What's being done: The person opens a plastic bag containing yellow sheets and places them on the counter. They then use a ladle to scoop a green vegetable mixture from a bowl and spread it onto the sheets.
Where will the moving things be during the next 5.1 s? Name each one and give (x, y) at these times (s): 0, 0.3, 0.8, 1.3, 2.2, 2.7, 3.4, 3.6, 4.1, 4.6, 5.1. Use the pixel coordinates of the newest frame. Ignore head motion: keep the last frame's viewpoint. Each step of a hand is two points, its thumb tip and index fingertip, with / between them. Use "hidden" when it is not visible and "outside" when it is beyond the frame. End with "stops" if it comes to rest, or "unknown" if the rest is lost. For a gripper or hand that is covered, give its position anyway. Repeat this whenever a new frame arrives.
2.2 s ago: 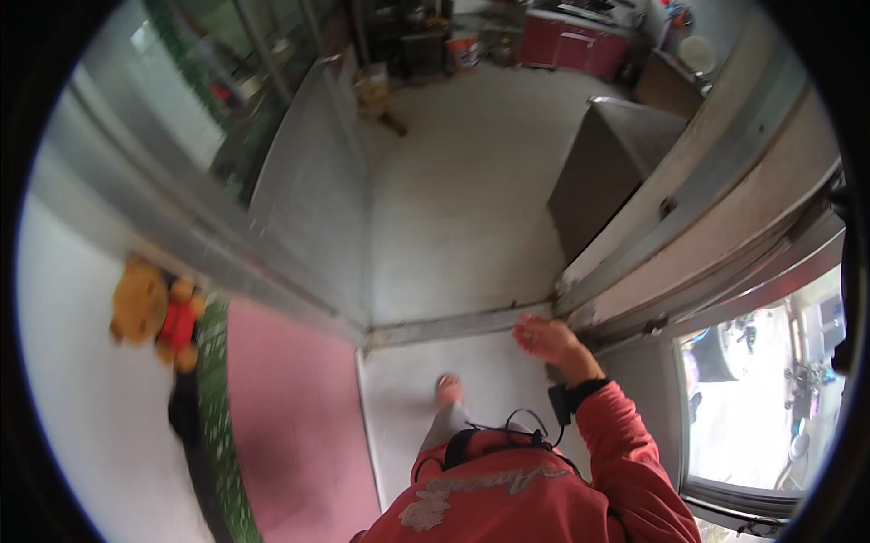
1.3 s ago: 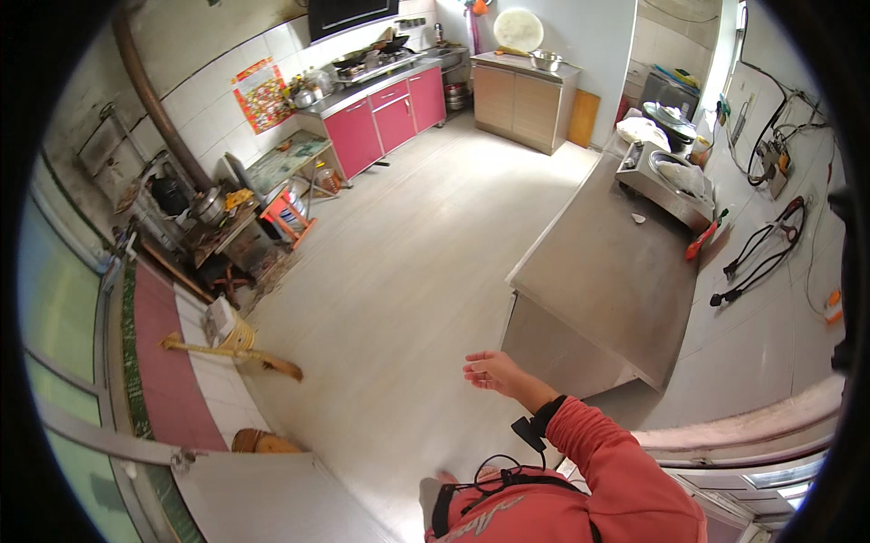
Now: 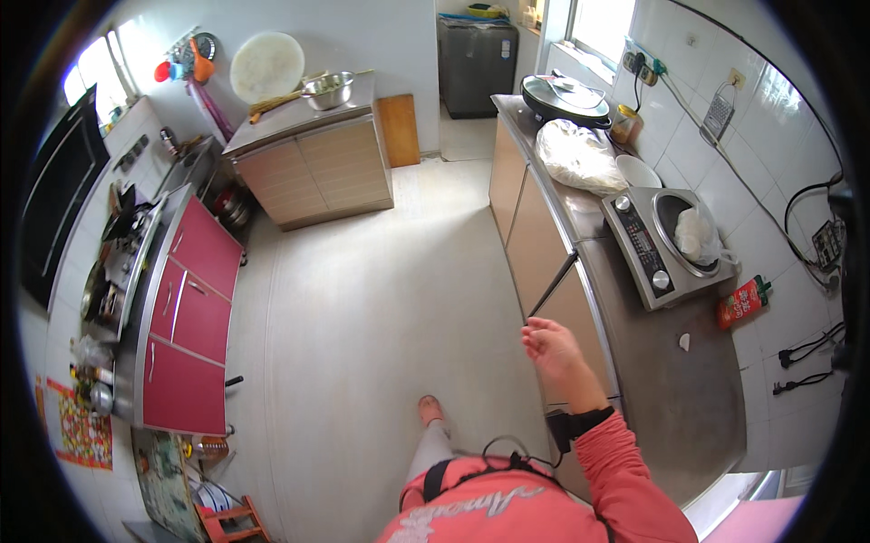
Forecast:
gray power cord: (571, 95) (571, 95) (571, 95) (571, 95) (551, 96) (551, 78) (520, 89) (527, 99) (531, 95) stops
left hand: (363, 508)/(365, 505) (312, 345)/(313, 342) (335, 299)/(333, 306) (356, 225)/(354, 230) (522, 88)/(530, 81) (528, 82)/(528, 77) (474, 59)/(473, 57) (478, 62)/(485, 63) (488, 54)/(494, 59) stops
right hand: (534, 332)/(530, 320) (562, 284)/(563, 277) (517, 111)/(518, 109) (550, 54)/(553, 58) (579, 53)/(582, 48) outside (644, 88)/(650, 95) (652, 93)/(660, 99) (649, 86)/(659, 91) stops

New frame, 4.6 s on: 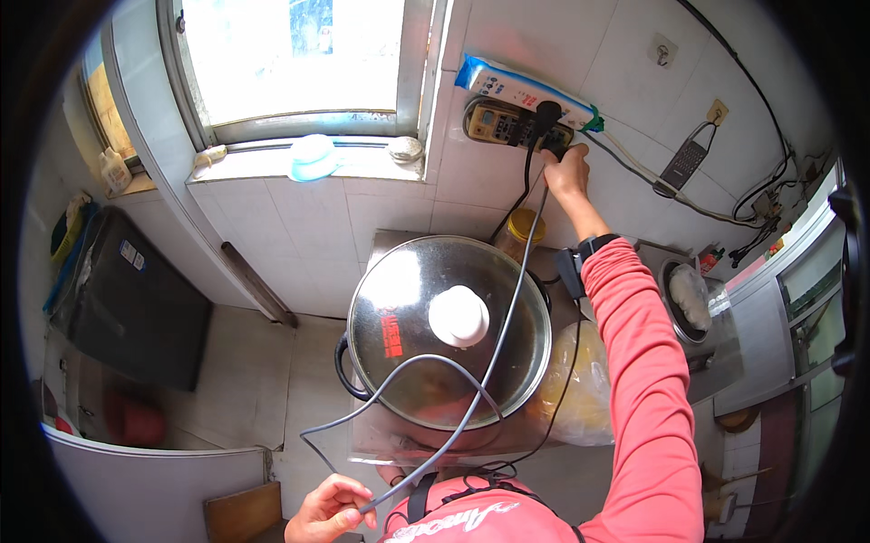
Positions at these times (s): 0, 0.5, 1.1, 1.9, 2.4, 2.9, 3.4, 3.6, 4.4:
gray power cord: (469, 411) (461, 406) (465, 400) (458, 427) (415, 472) (438, 471) (499, 469) (514, 460) (528, 435)
plastic bag of yellow sheets: (579, 387) (579, 387) (579, 387) (579, 387) (579, 387) (579, 387) (579, 387) (579, 387) (600, 376)
left hand: (357, 513)/(362, 493) (356, 513)/(359, 488) (357, 511)/(364, 489) (406, 506)/(410, 493) outside/(396, 539) outside/(380, 542) (291, 386)/(295, 384) (300, 322)/(311, 326) (324, 322)/(339, 345)
right hand: (542, 152)/(568, 155) (540, 145)/(570, 148) (536, 146)/(565, 154) (482, 466)/(483, 461) (423, 496)/(438, 474) (491, 503)/(479, 496) (527, 417)/(529, 412) (510, 408)/(523, 399) (589, 408)/(598, 415)

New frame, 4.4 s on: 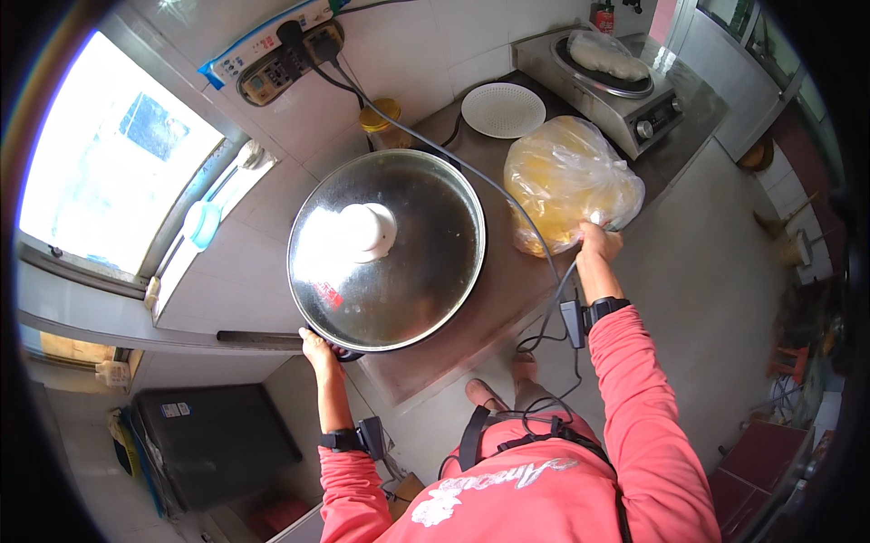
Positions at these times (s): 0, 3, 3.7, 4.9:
gray power cord: (557, 282) (534, 307) (547, 297) (571, 288)
black electric pan: (387, 255) hidden (394, 296) (389, 296)
plastic bag of yellow sheets: (571, 185) (555, 231) stops
right hand: (585, 221)/(600, 221) (470, 356)/(471, 338) (473, 355)/(478, 342) (496, 333)/(497, 332)

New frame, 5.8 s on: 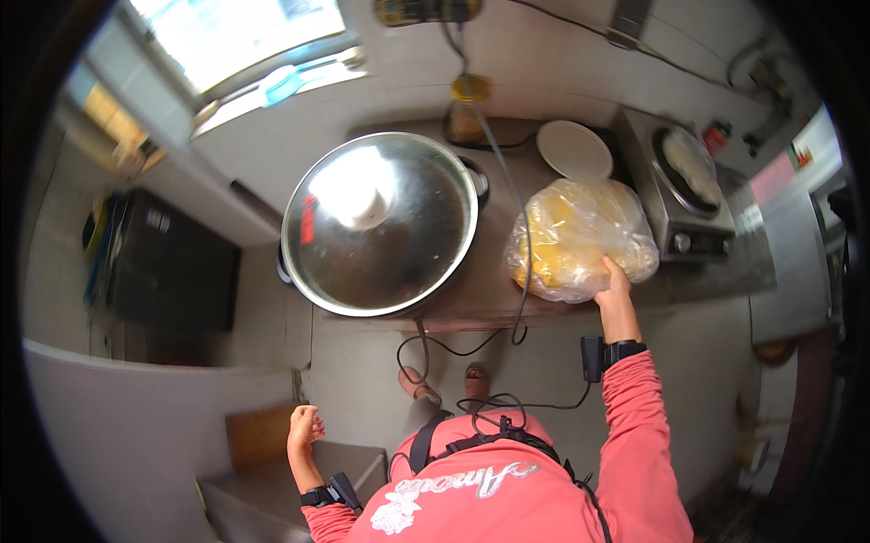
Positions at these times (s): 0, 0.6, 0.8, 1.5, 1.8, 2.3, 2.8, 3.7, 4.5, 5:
glass lid with white knob: (378, 220) (378, 220) (378, 220) (378, 220) (378, 220) (378, 220) (378, 220) (378, 220) (355, 201) (705, 312)
plastic bag of yellow sheets: (580, 239) (584, 241) (534, 299) (279, 515) (258, 513) outside outside outside stops
left hand: (313, 405)/(314, 407) (363, 471)/(365, 470) (356, 466)/(358, 464) outside outside outside outside (308, 540)/(303, 529) (350, 527)/(348, 526) (377, 428)/(377, 422)
right hand: (602, 252)/(603, 255) (537, 239)/(543, 227) (482, 277)/(489, 255) (283, 539)/(268, 499) (242, 527)/(239, 508) outside outside (480, 244)/(479, 233) (340, 175)/(357, 147) (745, 313)/(750, 288)

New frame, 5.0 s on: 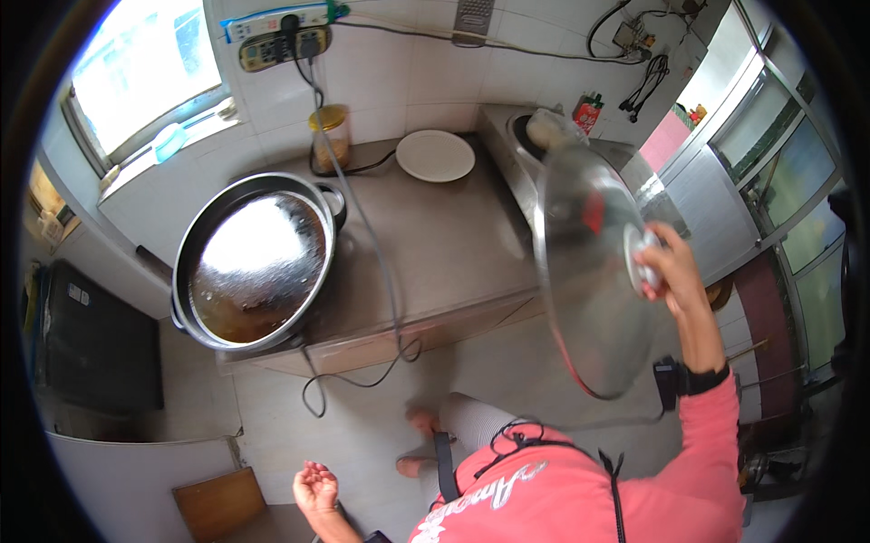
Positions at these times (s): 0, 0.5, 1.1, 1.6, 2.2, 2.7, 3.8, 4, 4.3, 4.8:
glass lid with white knob: (598, 269) (670, 282) (650, 231) (637, 210) hidden hidden hidden hidden hidden hidden
left hand: (303, 469)/(302, 464) (395, 449)/(396, 445) (432, 506)/(427, 503) (463, 468)/(458, 466) (458, 496)/(452, 491) outside outside outside outside outside
right hand: (640, 252)/(641, 229) (682, 260)/(689, 265) (653, 211)/(659, 215) (651, 195)/(646, 196) (573, 292)/(566, 283) (489, 352)/(492, 343) outside outside outside outside

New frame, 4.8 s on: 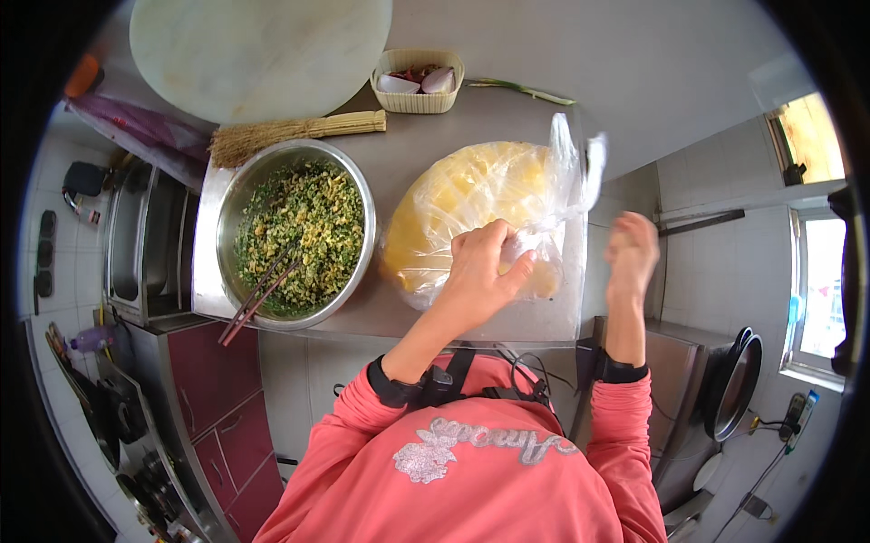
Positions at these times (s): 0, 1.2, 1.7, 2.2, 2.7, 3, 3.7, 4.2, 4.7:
plastic bag of yellow sheets: (478, 221) (496, 238) (483, 234) (489, 233) (499, 246) (520, 249) (500, 269) (508, 273) (468, 230)
left hand: (527, 256)/(511, 245) (530, 207)/(521, 203) (388, 134)/(386, 147) (426, 89)/(421, 100) (525, 186)/(514, 154) (413, 249)/(412, 236) (403, 414)/(402, 414) (493, 376)/(493, 353) (408, 319)/(397, 310)
right hand: (613, 224)/(619, 202) (545, 271)/(551, 262) (608, 342)/(607, 339) (516, 175)/(514, 150) (554, 164)/(569, 133) (689, 166)/(692, 130) (579, 302)/(576, 295) (487, 217)/(477, 133) (455, 158)/(462, 150)

